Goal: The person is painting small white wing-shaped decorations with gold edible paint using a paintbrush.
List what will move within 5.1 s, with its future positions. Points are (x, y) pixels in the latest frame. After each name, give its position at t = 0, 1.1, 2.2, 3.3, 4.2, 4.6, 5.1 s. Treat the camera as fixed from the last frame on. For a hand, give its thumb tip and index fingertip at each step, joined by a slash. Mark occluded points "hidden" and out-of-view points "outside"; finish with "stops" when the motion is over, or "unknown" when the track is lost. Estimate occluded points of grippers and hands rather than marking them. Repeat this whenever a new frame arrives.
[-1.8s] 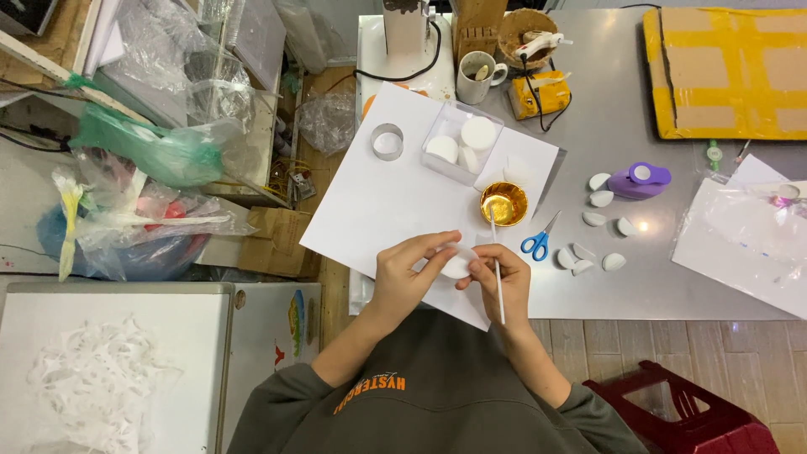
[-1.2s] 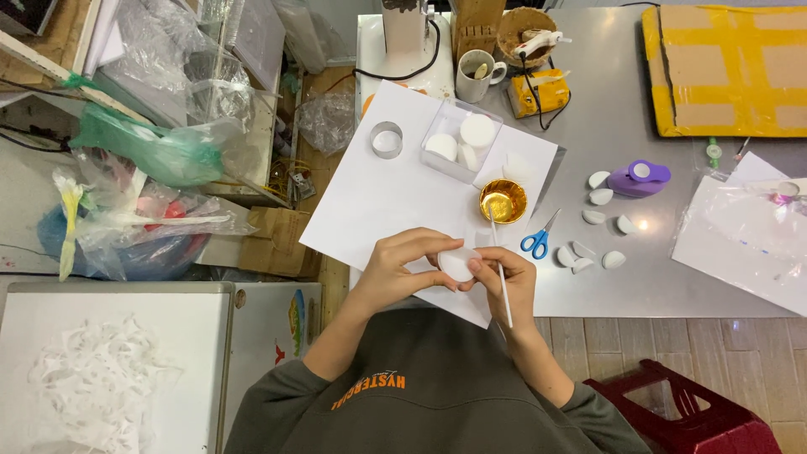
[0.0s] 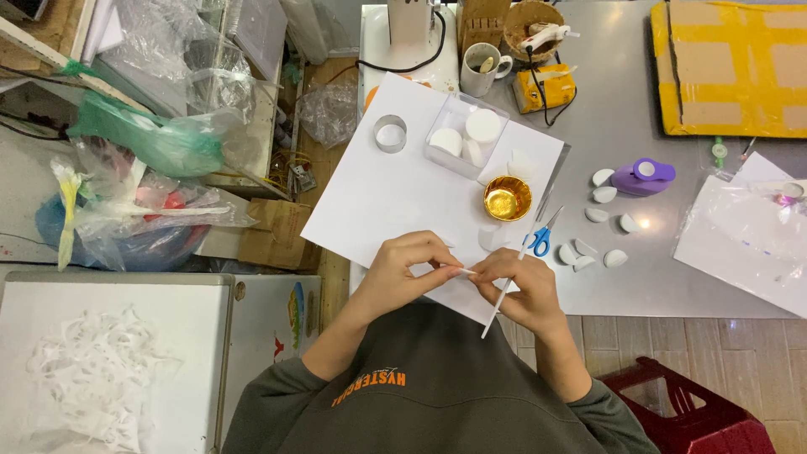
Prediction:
white paintbrush: (507, 285) (509, 266) (514, 276) (539, 278) (564, 198) (557, 198) (596, 234)
white folded paper wing: (464, 271) (472, 268) (465, 263) (440, 259) (410, 234) (414, 243) (426, 240)
left hand: (455, 273)/(458, 259) (467, 296)/(460, 260) (458, 289)/(453, 256) (420, 268)/(436, 250) (401, 254)/(401, 215) (412, 267)/(401, 218) (422, 262)/(411, 217)
right hand: (474, 284)/(483, 278) (481, 263)/(480, 268) (482, 291)/(475, 275) (525, 294)/(502, 268) (554, 191)/(549, 195) (530, 190)/(535, 193) (558, 214)/(560, 216)

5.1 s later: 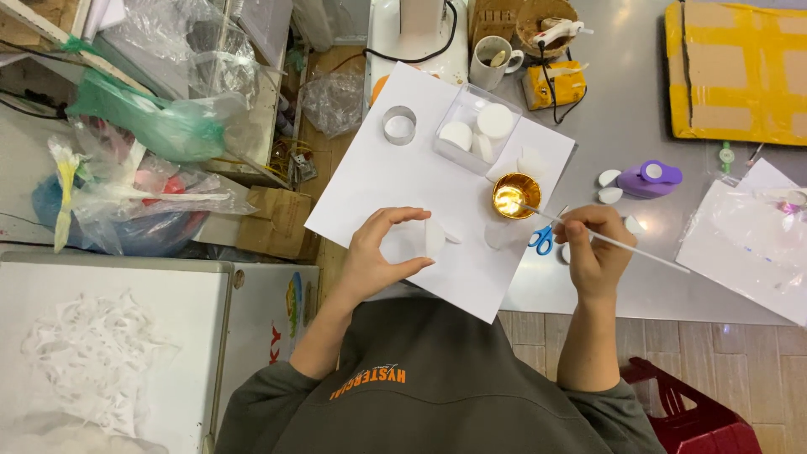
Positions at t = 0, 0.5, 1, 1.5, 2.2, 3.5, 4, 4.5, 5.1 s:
white paintbrush: (605, 238) (591, 232) (551, 283) (527, 281) (539, 264) (519, 267) (520, 268) (516, 276) (520, 281)
white folded paper wing: (434, 237) (431, 237) (431, 243) (433, 250) (477, 272) (464, 240) (468, 242) (470, 250) (476, 280)
left hand: (429, 260)/(420, 214) (425, 257)/(416, 210) (441, 265)/(452, 211) (442, 269)/(459, 215) (470, 292)/(474, 237) (451, 230)/(451, 227) (454, 236)/(455, 230) (454, 249)/(455, 240) (467, 281)/(463, 269)
right hand: (568, 217)/(570, 219) (550, 216)/(553, 208) (515, 261)/(510, 255) (488, 266)/(486, 259) (497, 267)/(508, 257) (475, 248)/(489, 250) (475, 246)/(489, 249) (474, 258)/(488, 257) (478, 273)/(486, 274)

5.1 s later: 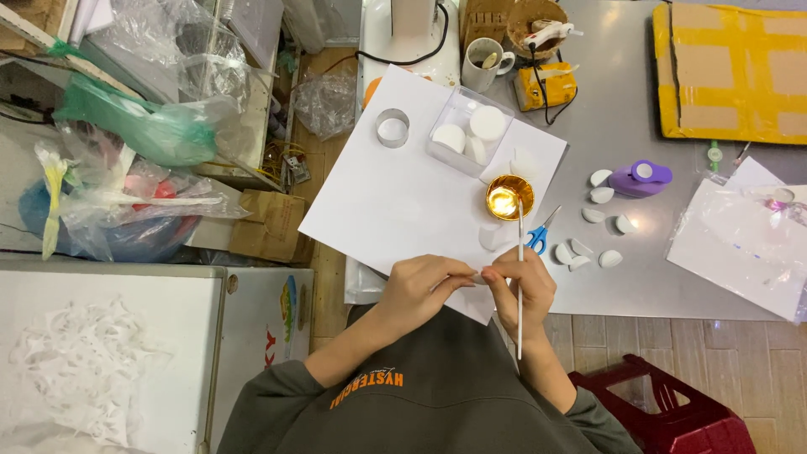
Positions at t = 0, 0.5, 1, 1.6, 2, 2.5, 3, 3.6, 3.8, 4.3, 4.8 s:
white paintbrush: (521, 277) (616, 274) (557, 264) (516, 255) (485, 282) (507, 274) (503, 261) (517, 263) (524, 266) (535, 274) (526, 267)
white folded paper wing: (479, 276) (582, 249) (564, 212) stops
translucent wafer paper piece: (493, 238) (493, 238) (493, 238) (493, 238) (463, 238) (493, 234) (487, 233) (476, 244) (483, 242) (484, 255) (479, 254)
translucent wafer paper piece: hidden hidden hidden (434, 225) (434, 228) (434, 232) (445, 242) (434, 234) (454, 222) (463, 235) (460, 252)
left hand: (469, 279)/(465, 266) (417, 226)/(408, 200) (424, 232)/(419, 211) (421, 231)/(423, 213) (442, 233)/(455, 229) (446, 238)/(446, 225) (458, 236)/(458, 221) (445, 254)/(438, 233) (468, 259)/(453, 221) (459, 246)/(464, 239) (462, 245)/(467, 244)
right hand: (479, 270)/(487, 271) (599, 251)/(600, 249) (520, 251)/(540, 240) (471, 259)/(498, 251) (462, 268)/(473, 260) (489, 267)/(492, 263) (471, 254)/(494, 249) (486, 251)/(502, 257) (493, 248)/(509, 258) (493, 257)/(515, 264) (485, 254)/(502, 252)

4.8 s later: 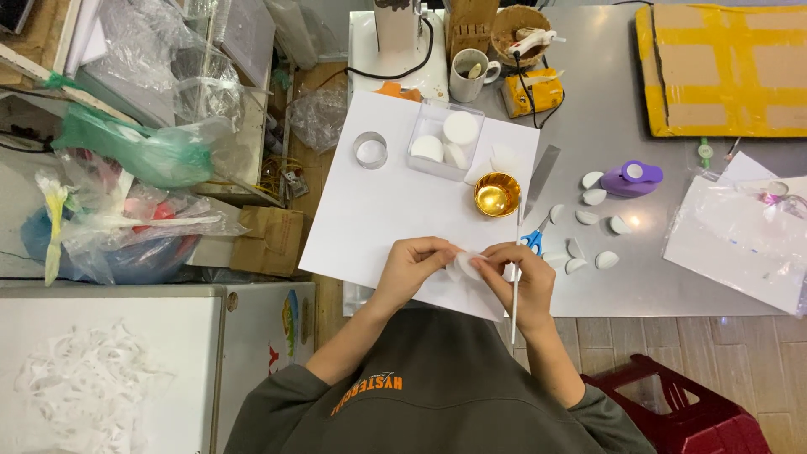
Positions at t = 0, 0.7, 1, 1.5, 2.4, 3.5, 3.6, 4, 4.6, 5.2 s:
white paintbrush: (517, 275) (512, 269) (565, 263) (598, 278) (527, 129) (616, 291) (605, 316) (539, 304) (528, 266) (620, 221)
white square board: (422, 206) (422, 206) (422, 206) (422, 206) (440, 202) (462, 254) (491, 266) (612, 352) (612, 352) (453, 303)
translucent wafer paper piece: (465, 266) (474, 260) (519, 243) (576, 250) (517, 133) (483, 113) stops
translucent wafer paper piece: (451, 262) (457, 245) (432, 223) (505, 149) hidden hidden hidden hidden hidden hidden
left hand: (453, 255)/(459, 254) (450, 254)/(452, 234) (426, 236)/(428, 199) (501, 151)/(516, 142) (357, 237)/(355, 225) (401, 276)/(395, 260) (419, 283)/(412, 260) (436, 342)/(430, 313) (441, 391)/(444, 366) (451, 351)/(448, 335)
right hand: (475, 264)/(492, 261) (473, 264)/(483, 248) (523, 245)/(532, 239) (575, 251)/(584, 249) (512, 137)/(512, 124) (587, 277)/(576, 273) (580, 296)/(578, 290) (533, 289)/(536, 275) (525, 257)/(535, 254) (603, 204)/(609, 203)

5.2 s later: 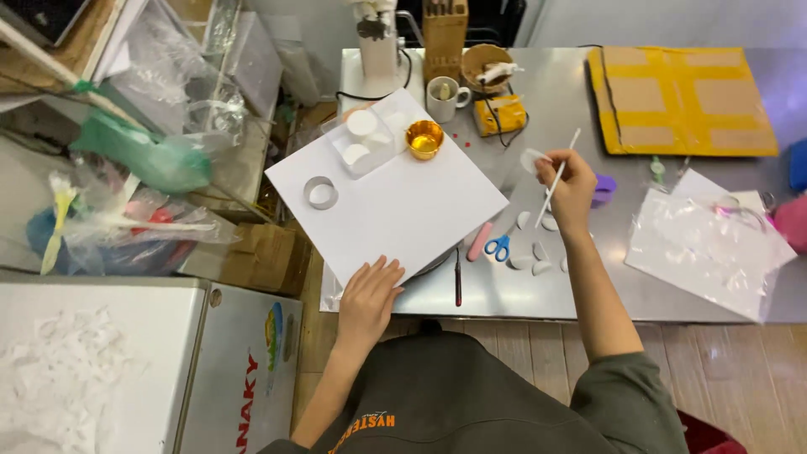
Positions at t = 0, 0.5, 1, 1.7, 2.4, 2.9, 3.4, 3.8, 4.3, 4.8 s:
white paintbrush: (557, 177) (491, 84) (539, 112) (532, 174) (522, 178) (521, 167) (473, 175) (484, 169) (481, 178) (480, 186)
white square board: (385, 192) (416, 173) (418, 158) (415, 152) (412, 148) (411, 132) (405, 128) stops
metal ring cutter: (320, 193) (320, 193) (390, 154) (414, 168) (414, 168) (414, 168) (414, 168) (405, 162) (426, 163) (427, 163)
white wafer paper circle: hidden hidden hidden hidden (376, 115) (390, 123) (427, 182) (437, 168) (441, 178) (433, 183)
left hand: (400, 285)/(398, 268) (409, 271)/(405, 258) (397, 180)/(370, 133) (402, 115)/(402, 101) (383, 121)/(378, 120) (382, 127)/(375, 130) (401, 175)/(388, 169) (404, 173)/(389, 153) (432, 182)/(417, 184) (423, 179)/(414, 178)
right hand: (542, 161)/(548, 161) (462, 75)/(459, 87) (511, 93)/(500, 96) (504, 163)/(506, 147) (496, 166)/(498, 154) (494, 156)/(495, 149) (436, 178)/(431, 157) (450, 163)/(446, 147) (448, 170)/(448, 159) (444, 179)/(449, 173)

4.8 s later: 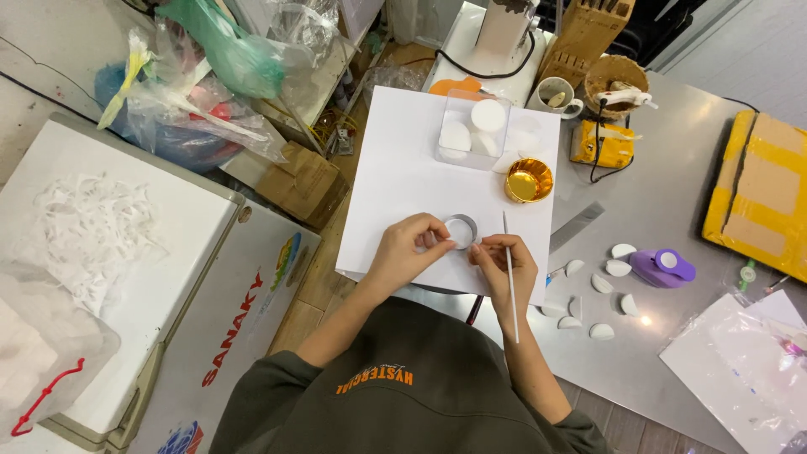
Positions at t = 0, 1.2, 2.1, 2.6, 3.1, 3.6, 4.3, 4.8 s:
white paintbrush: (511, 275) (504, 277) (505, 277) (510, 277) (511, 279) (510, 281) (507, 278) (489, 273)
left hand: (452, 244)/(444, 237) (457, 238)/(461, 229) (462, 249)/(464, 229) (462, 249)/(464, 229) (443, 259)/(459, 250) (466, 247)/(457, 214) (466, 254)/(462, 247) (464, 245)/(455, 242)
right hand: (476, 249)/(485, 243) (467, 247)/(486, 254) (472, 245)/(492, 255) (478, 246)/(496, 256) (476, 247)/(498, 257) (475, 246)/(496, 260) (476, 246)/(495, 256) (468, 255)/(473, 243)

